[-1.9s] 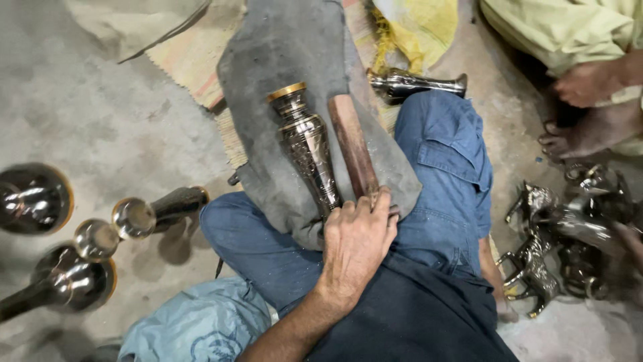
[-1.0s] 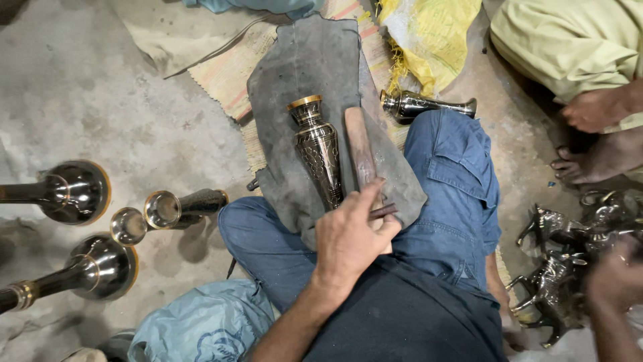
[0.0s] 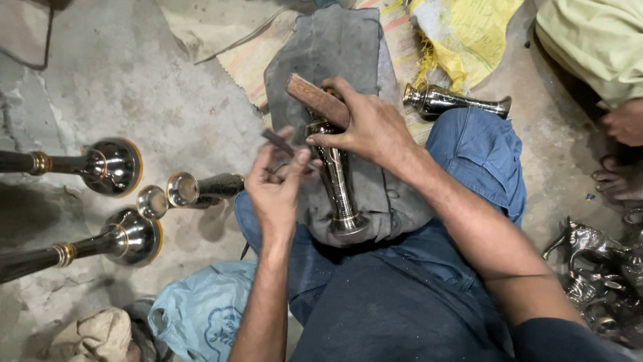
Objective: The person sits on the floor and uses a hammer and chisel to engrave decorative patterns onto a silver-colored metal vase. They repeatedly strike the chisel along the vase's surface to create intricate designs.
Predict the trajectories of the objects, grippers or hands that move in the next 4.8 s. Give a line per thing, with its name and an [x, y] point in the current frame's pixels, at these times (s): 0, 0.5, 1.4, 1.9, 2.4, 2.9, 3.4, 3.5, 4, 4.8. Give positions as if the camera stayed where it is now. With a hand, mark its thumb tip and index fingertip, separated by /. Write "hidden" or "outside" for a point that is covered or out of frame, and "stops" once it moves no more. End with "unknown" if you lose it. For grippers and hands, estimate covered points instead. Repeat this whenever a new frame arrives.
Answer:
wooden block mallet: [337, 111] [379, 121] [398, 89] [349, 101] [382, 99] [436, 114] [421, 126] [418, 107] [386, 119] [416, 121]
small metal chisel: [286, 147] [311, 142] [314, 150] [310, 159] [320, 151] [355, 139] [339, 149] [334, 147] hidden hidden
left hand: [302, 152]/[291, 128] [325, 151]/[309, 124] [330, 152]/[316, 134] [325, 159]/[304, 154] [332, 157]/[311, 148] [358, 154]/[354, 127] [350, 159]/[347, 133] [341, 159]/[333, 134] [327, 167]/[306, 162] [337, 165]/[319, 151]
right hand: [312, 141]/[324, 82] [388, 151]/[371, 88] [379, 88]/[380, 72] [339, 102]/[342, 85] [377, 100]/[380, 83] [424, 128]/[438, 114] [427, 135]/[435, 112] [415, 119]/[424, 98] [374, 109]/[377, 97] [413, 115]/[413, 105]

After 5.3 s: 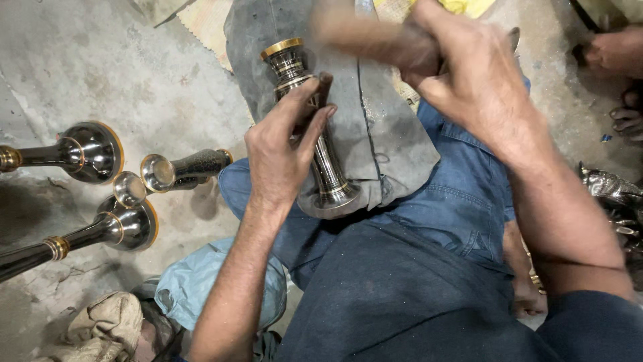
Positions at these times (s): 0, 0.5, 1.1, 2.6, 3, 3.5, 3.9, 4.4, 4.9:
wooden block mallet: [417, 48] [417, 101] [420, 90] [371, 3] [393, 1] [429, 49] [432, 83] [421, 99] [430, 71]
small metal chisel: [321, 96] [349, 101] [303, 80] [289, 69] [305, 56] [341, 59] [349, 71] [364, 82] [286, 57]
left hand: [328, 115]/[311, 83] [350, 121]/[350, 88] [313, 107]/[307, 75] [304, 76]/[279, 57] [318, 74]/[298, 42] [339, 81]/[338, 43] [347, 89]/[355, 56] [351, 99]/[365, 71] [307, 73]/[288, 38]
right hand: [417, 71]/[423, 45] [412, 120]/[429, 94] [396, 124]/[429, 107] [372, 6]/outside [404, 14]/outside [421, 79]/[431, 52] [415, 108]/[437, 94] [416, 122]/[435, 108] [417, 94]/[435, 71]

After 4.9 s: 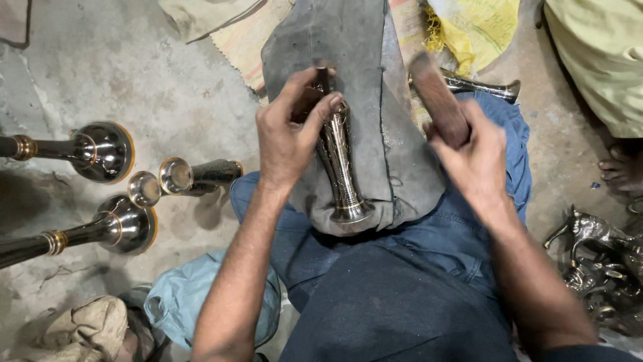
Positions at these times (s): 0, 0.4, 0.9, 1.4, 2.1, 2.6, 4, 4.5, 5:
wooden block mallet: [445, 111] [415, 50] [396, 30] [423, 47] [441, 94] [440, 92] hidden [340, 48] [412, 28]
small metal chisel: [323, 84] [325, 93] [317, 93] [332, 94] [354, 100] [340, 94] [296, 104] [303, 115] [325, 95]
left hand: [339, 101]/[327, 69] [335, 105]/[324, 80] [330, 108]/[312, 84] [339, 110]/[324, 83] [357, 117]/[355, 83] [343, 113]/[341, 83] [313, 114]/[296, 100] [313, 115]/[294, 111] [335, 110]/[316, 82]
right hand: [432, 129]/[450, 111] [414, 56]/[416, 25] [398, 41]/[398, 23] [423, 57]/[423, 26] [436, 105]/[454, 88] [441, 103]/[455, 86] unknown

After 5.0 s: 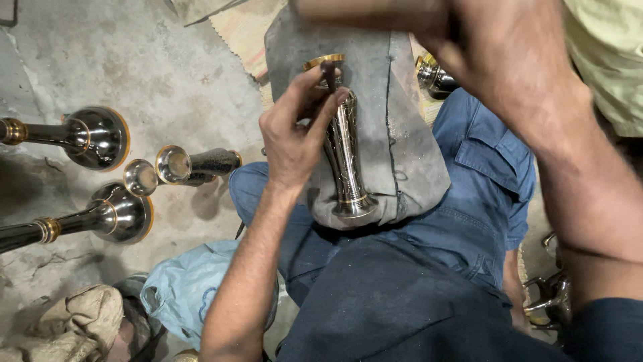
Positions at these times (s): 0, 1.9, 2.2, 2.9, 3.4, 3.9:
wooden block mallet: [427, 12] [395, 24] [423, 53] [460, 93] [460, 116] [449, 114]
small metal chisel: [331, 82] [316, 97] [318, 98] [381, 107] stops
left hand: [341, 99]/[322, 68] [330, 110]/[314, 88] [322, 109]/[307, 84] [371, 121]/[382, 95] stops
right hand: [433, 32]/[439, 2] [399, 44]/[414, 13] unknown

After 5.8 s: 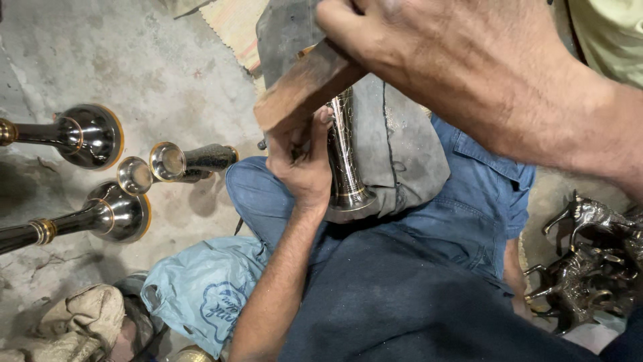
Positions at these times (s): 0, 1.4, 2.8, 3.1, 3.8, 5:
wooden block mallet: hidden [447, 98] hidden [360, 49] [339, 67] [348, 68]
small metal chisel: hidden [374, 105] [315, 101] [314, 111] [265, 147] [313, 126]
left hand: [320, 114]/[301, 113] [367, 119]/[375, 90] [328, 115]/[313, 102] [328, 116]/[311, 118] [278, 143]/[263, 137] [329, 129]/[310, 108]

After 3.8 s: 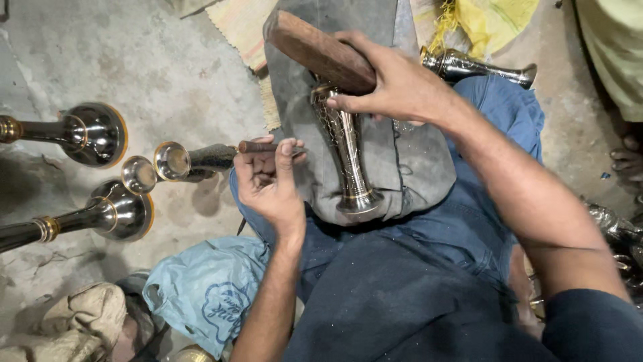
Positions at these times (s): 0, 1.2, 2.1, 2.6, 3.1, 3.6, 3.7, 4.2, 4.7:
wooden block mallet: [347, 68] [357, 70] [372, 67] [370, 74] [400, 67] [425, 72] [434, 67] [458, 76] [448, 102]
small metal chisel: [271, 148] [320, 127] [319, 136] hidden hidden hidden hidden [357, 112] [363, 114]
left hand: [284, 144]/[269, 138] [336, 131]/[317, 109] [331, 133]/[318, 136] [331, 135]/[312, 133] [335, 132]/[318, 132] [344, 132]/[323, 114] [346, 129]/[327, 107] [362, 129]/[353, 99] [367, 133]/[363, 102]
right hand: [328, 106]/[332, 34] [339, 106]/[345, 28] [381, 48]/[380, 33] [374, 53]/[374, 40] [388, 57]/[402, 41] [424, 54]/[430, 33] [438, 66]/[438, 32] [447, 96]/[467, 73] [448, 111]/[459, 94]

